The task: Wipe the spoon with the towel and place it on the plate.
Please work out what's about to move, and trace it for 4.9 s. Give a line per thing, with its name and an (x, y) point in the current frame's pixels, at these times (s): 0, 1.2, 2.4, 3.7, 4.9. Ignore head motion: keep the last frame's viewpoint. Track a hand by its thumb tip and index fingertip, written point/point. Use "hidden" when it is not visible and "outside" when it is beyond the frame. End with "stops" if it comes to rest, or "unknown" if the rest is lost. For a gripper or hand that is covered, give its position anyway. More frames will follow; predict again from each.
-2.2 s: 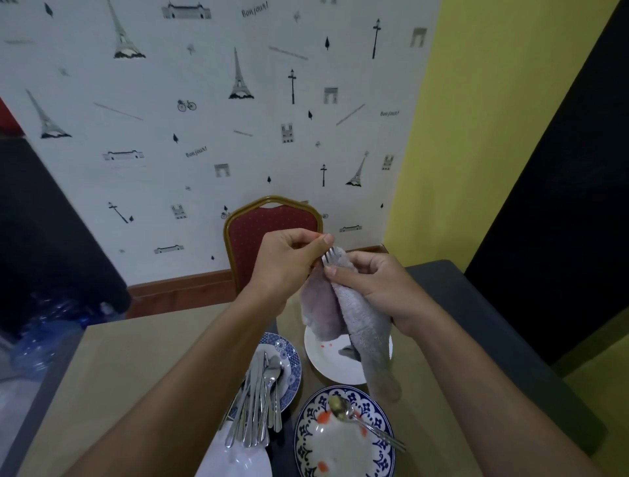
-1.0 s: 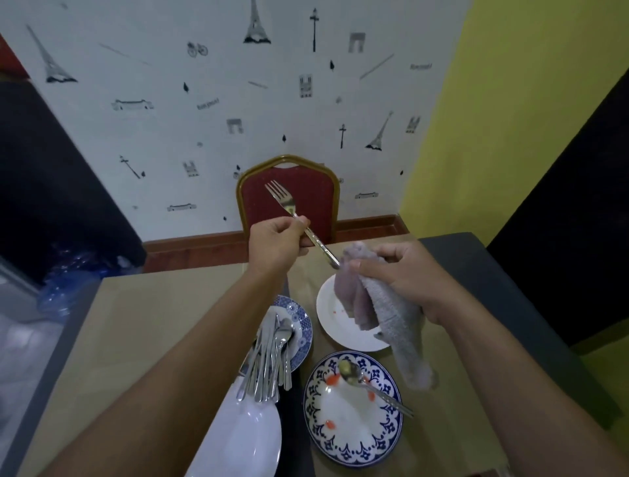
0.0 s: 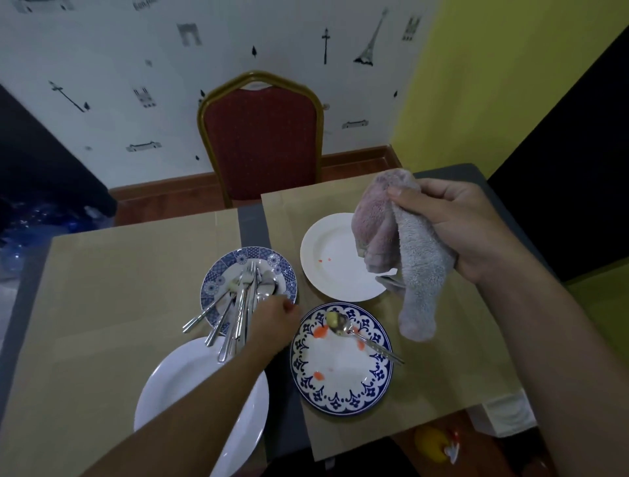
grey-pink towel: (405, 246) (432, 272) (410, 222) (414, 259) (407, 203)
metal spoon: (361, 337) (352, 318) (357, 206) (350, 196) (363, 157)
left hand: (298, 307)/(294, 320) (354, 323)/(359, 333) (362, 213)/(362, 240) (321, 120)/(327, 141) (359, 123)/(371, 141)
right hand: (389, 191)/(387, 196) (414, 211)/(408, 225) (393, 163)/(391, 147) (357, 229)/(362, 206) (374, 156)/(379, 102)

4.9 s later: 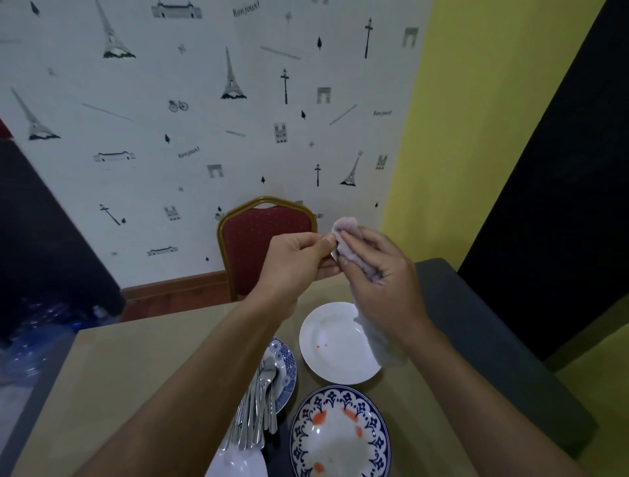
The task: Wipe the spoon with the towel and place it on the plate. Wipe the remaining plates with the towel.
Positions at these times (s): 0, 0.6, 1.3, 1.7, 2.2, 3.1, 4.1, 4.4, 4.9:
grey-pink towel: (366, 285) (355, 291) (356, 312) (360, 321) (352, 334) (364, 331) (417, 315) (418, 311) (383, 303)
metal spoon: (336, 258) (330, 272) (324, 251) (318, 245) (311, 251) (245, 384) (261, 367) stops
small white plate: (340, 343) (340, 343) (340, 343) (340, 343) (340, 343) (340, 343) (346, 332) (354, 321) (383, 289)
left hand: (332, 239)/(340, 248) (320, 238)/(328, 247) (303, 214)/(312, 224) (282, 208)/(290, 218) (313, 249)/(315, 257) (250, 389)/(250, 401) (318, 364)/(318, 357) (325, 343)/(318, 330) (342, 293)/(354, 274)
right hand: (342, 257)/(342, 228) (330, 272)/(331, 233) (319, 268)/(321, 274) (327, 269)/(327, 285) (316, 279)/(324, 298) (347, 289)/(348, 293) (401, 277)/(401, 283) (407, 266)/(404, 275) (365, 276)/(357, 263)

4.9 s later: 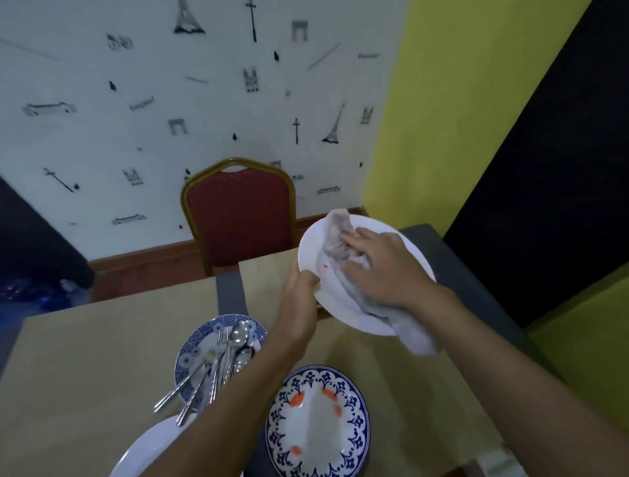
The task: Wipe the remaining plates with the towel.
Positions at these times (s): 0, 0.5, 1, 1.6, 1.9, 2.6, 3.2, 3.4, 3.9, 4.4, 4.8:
grey-pink towel: (364, 285) (339, 310) (335, 322) (351, 321) (368, 314) (393, 298) (386, 307) (381, 312) (375, 336) (375, 338) (361, 334)
small white plate: (364, 274) (341, 292) (330, 300) (325, 289) (331, 286) (323, 294) (297, 371) stops
oval plate with dark blue patterned rim: (317, 426) (317, 426) (317, 426) (317, 426) (317, 426) (317, 426) (317, 426) (317, 426) (323, 436) (341, 339) (346, 310)
left hand: (316, 278)/(330, 256) (285, 259)/(305, 251) (273, 256)/(291, 246) (277, 247)/(287, 237) (285, 265)/(293, 256) (291, 326)/(285, 313) (292, 347)/(296, 359) (292, 365)/(295, 389) (293, 381)/(299, 397) (286, 296)/(303, 310) (284, 264)/(299, 288)
right hand: (343, 256)/(335, 239) (314, 275)/(302, 256) (315, 287)/(305, 264) (334, 282)/(329, 258) (355, 270)/(348, 246) (382, 265)/(381, 243) (375, 270)/(375, 247) (367, 275)/(367, 250) (361, 292)/(360, 264) (365, 294)/(360, 280) (344, 278)/(334, 268)

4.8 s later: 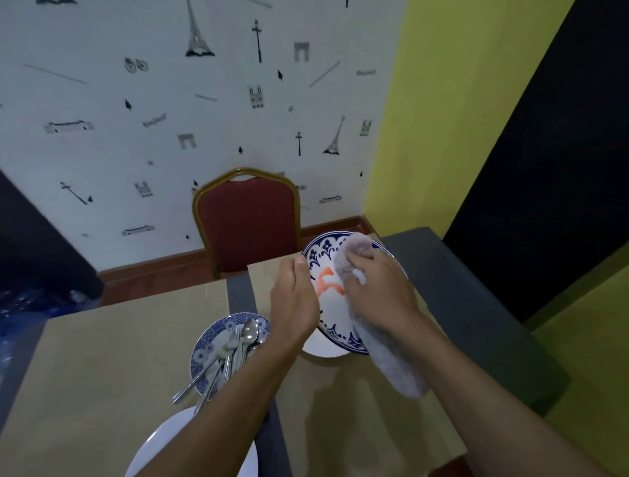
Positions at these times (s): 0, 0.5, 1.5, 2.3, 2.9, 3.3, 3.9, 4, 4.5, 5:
grey-pink towel: (368, 320) (349, 325) (332, 305) (332, 279) (315, 326) (341, 318) (341, 313) (336, 332) (326, 306) (339, 331)
oval plate with dark blue patterned rim: (354, 293) (341, 290) (341, 300) (324, 290) (316, 295) (301, 293) (299, 276) (300, 275) (307, 283) (305, 278)
left hand: (297, 255)/(310, 276) (282, 248)/(293, 272) (280, 252)/(299, 280) (271, 241)/(275, 277) (259, 241)/(266, 279) (254, 239)/(257, 275) (257, 222)/(258, 260) (257, 222)/(259, 259) (269, 229)/(266, 266) (254, 226)/(253, 262)
right hand: (350, 269)/(340, 261) (331, 309)/(313, 305) (321, 263)/(307, 247) (331, 251)/(318, 232) (283, 295)/(269, 283) (329, 276)/(317, 265) (334, 268)/(338, 257) (309, 293)/(308, 285) (315, 253)/(311, 233) (319, 292)/(306, 290)

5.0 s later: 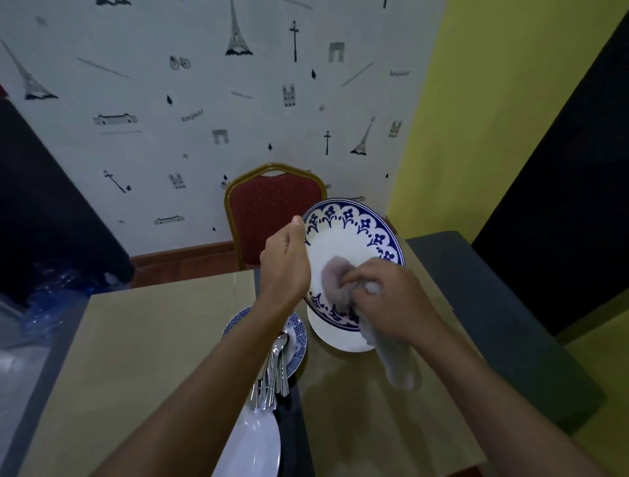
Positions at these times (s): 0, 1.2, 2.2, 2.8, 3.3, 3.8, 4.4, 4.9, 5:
grey-pink towel: (371, 323) (420, 317) (414, 338) (356, 331) (302, 340) (282, 353) (274, 357) (252, 338) (266, 320)
oval plate with dark blue patterned rim: (350, 265) (357, 360) (368, 417) (358, 416) stops
large white plate: (249, 445) (249, 445) (249, 445) (249, 445) outside outside outside (133, 344) (153, 340)
left hand: (296, 216)/(294, 250) (319, 319)/(329, 335) (330, 409)/(327, 406) (275, 363)/(280, 363) (179, 451)/(164, 427) outside/(177, 466) (182, 405)/(191, 387) (189, 284)/(214, 288) (197, 280)/(223, 287)
right hand: (353, 284)/(340, 281) (414, 271)/(409, 261) (403, 298)/(393, 282) (340, 285)/(328, 278) (278, 294)/(265, 290) (259, 311)/(240, 306) (242, 312)/(224, 309) (225, 324)/(216, 300) (250, 285)/(243, 262)

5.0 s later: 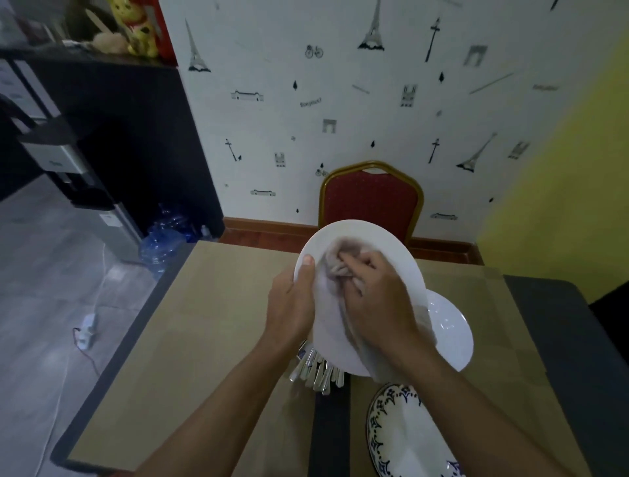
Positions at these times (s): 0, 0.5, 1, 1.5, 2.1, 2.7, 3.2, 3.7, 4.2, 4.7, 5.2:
grey-pink towel: (352, 310) (361, 317) (367, 291) (369, 290) (384, 303) (369, 321) (368, 322) (374, 325) (396, 316) (526, 311) outside
large white plate: (361, 298) (363, 277) (353, 261) (362, 265) (299, 296) (268, 447) (272, 463) (281, 435) (302, 417) stops
left hand: (305, 253)/(324, 267) (308, 230)/(329, 240) (295, 217)/(320, 230) (303, 213)/(322, 234) (252, 245)/(260, 271) (247, 381)/(247, 404) (254, 393)/(248, 423) (257, 379)/(249, 375) (382, 260)/(387, 267) (552, 256)/(538, 254) outside
right hand: (345, 272)/(343, 249) (339, 265)/(341, 240) (360, 247)/(357, 223) (368, 236)/(365, 212) (372, 253)/(365, 239) (355, 277)/(349, 260) (355, 283)/(350, 266) (357, 286)/(352, 272) (400, 284)/(387, 276) (545, 288)/(538, 283) outside

